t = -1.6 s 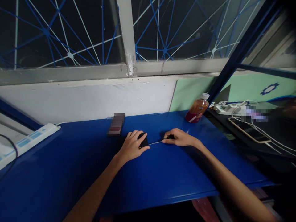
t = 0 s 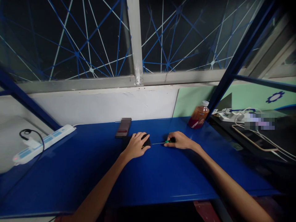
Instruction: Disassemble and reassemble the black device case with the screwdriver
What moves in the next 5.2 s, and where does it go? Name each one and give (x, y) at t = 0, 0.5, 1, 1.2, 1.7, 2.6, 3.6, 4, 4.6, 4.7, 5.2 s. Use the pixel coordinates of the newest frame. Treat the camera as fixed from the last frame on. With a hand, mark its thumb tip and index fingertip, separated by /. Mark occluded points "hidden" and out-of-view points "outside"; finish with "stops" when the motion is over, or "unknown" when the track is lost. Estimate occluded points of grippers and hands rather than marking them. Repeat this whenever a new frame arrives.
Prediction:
green and black screwdriver: (167, 142) (166, 141) (167, 142) (167, 142) (166, 142) (168, 141) (175, 134) stops
black device case with white label: (141, 141) (141, 141) (140, 141) (141, 141) (141, 142) (141, 142) (145, 140) (142, 147) (140, 152) (142, 153) (143, 153)
left hand: (150, 146)/(151, 135) (149, 146)/(153, 140) (148, 146)/(153, 143) (148, 146)/(152, 144) (149, 146)/(152, 145) (152, 143)/(153, 144) (153, 146)/(153, 137) (152, 147)/(150, 137) (149, 140)/(139, 137) (148, 139)/(137, 138) (151, 143)/(154, 146)
right hand: (165, 145)/(169, 144) (166, 144)/(167, 142) (166, 146)/(167, 142) (165, 145)/(168, 142) (165, 145)/(167, 142) (168, 146)/(171, 141) (174, 138)/(177, 135) stops

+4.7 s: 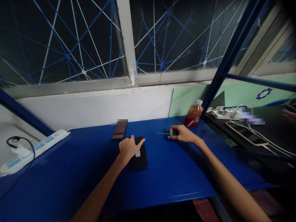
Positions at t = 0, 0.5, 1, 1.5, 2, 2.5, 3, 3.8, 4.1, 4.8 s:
green and black screwdriver: (171, 134) (171, 134) (170, 134) (166, 141) (165, 142) (164, 141) stops
black device case with white label: (139, 155) (140, 155) (141, 152) (137, 149) stops
left hand: (144, 140)/(134, 140) (147, 144)/(151, 147) (147, 141)/(147, 145) (149, 166)/(151, 143) (151, 160)/(150, 141) (152, 159)/(150, 141) stops
right hand: (170, 138)/(173, 134) (170, 138)/(172, 134) (169, 138)/(172, 135) (165, 141)/(170, 144) (163, 142)/(170, 145) (162, 143)/(169, 145) (163, 145)/(167, 142) stops

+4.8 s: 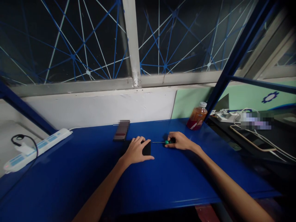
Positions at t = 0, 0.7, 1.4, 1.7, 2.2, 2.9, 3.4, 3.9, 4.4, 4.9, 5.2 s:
green and black screwdriver: (166, 142) (167, 142) (167, 142) (167, 142) (167, 142) (167, 142) (166, 141) (165, 141) (166, 141) (167, 140) (172, 135)
left hand: (154, 159)/(151, 141) (154, 159)/(151, 141) (154, 159)/(151, 141) (154, 159)/(151, 141) (154, 159)/(151, 141) (154, 158)/(152, 141) (154, 158)/(152, 141) (154, 158)/(151, 141) (154, 157)/(152, 140) (156, 159)/(155, 142) (157, 161)/(158, 141)
right hand: (166, 146)/(170, 143) (166, 146)/(169, 143) (165, 146)/(169, 142) (164, 145)/(168, 141) (165, 145)/(170, 142) (165, 144)/(170, 142) (165, 142)/(169, 143) (164, 144)/(168, 143) (163, 143)/(169, 142) (164, 142)/(170, 141) (168, 136)/(174, 137)

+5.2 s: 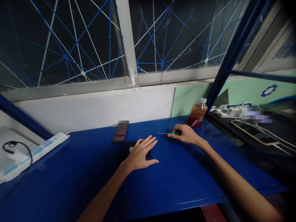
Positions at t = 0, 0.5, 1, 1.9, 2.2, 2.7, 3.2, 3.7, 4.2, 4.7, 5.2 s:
green and black screwdriver: (173, 133) (168, 141) (168, 142) (168, 143) stops
black device case with white label: (138, 150) (139, 147) (139, 143) (139, 145) stops
left hand: (158, 161)/(159, 140) (152, 153)/(150, 137) (150, 148)/(148, 134) (151, 150)/(148, 136) (150, 151)/(148, 137) stops
right hand: (169, 135)/(175, 135) (166, 143)/(172, 145) (165, 143)/(170, 146) (166, 148)/(170, 145) (164, 146)/(168, 145) (165, 151)/(168, 145) (164, 147)/(168, 145) (164, 145)/(166, 144) (164, 150)/(166, 144) stops

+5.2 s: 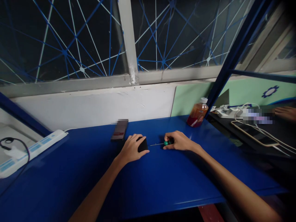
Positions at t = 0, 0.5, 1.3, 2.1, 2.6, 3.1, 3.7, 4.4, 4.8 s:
green and black screwdriver: (166, 144) (165, 144) (164, 143) (164, 143) (165, 144) (165, 145) (165, 143) (171, 135) (171, 135)
left hand: (149, 151)/(147, 138) (149, 151)/(147, 138) (149, 151)/(147, 138) (149, 151)/(147, 138) (148, 151)/(147, 138) (149, 152)/(148, 138) (149, 149)/(150, 147) (153, 145)/(154, 139) (146, 151)/(147, 141)
right hand: (164, 149)/(168, 143) (164, 150)/(167, 144) (165, 145)/(166, 142) (164, 146)/(166, 143) (163, 149)/(166, 144) (164, 149)/(166, 144) (165, 147)/(166, 143) (170, 139)/(172, 138) (171, 138)/(173, 136)

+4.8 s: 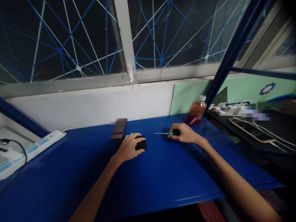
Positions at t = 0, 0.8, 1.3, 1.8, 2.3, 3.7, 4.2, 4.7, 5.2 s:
black device case with white label: (135, 144) (141, 145) (139, 144) (146, 141) (144, 141) (143, 141) (144, 144) (144, 145) (145, 147)
left hand: (145, 150)/(146, 139) (152, 152)/(152, 141) (142, 152)/(141, 139) (148, 148)/(147, 139) (146, 147)/(145, 139) (141, 151)/(140, 140) (140, 152)/(139, 144) (140, 153)/(139, 141) (141, 159)/(138, 144)
right hand: (170, 136)/(172, 135) (169, 136)/(172, 135) (171, 134)/(174, 133) (170, 134)/(172, 133) (166, 133)/(170, 133) (154, 156)/(150, 139) (155, 157)/(152, 142) (155, 158)/(151, 139) (155, 158)/(155, 144)

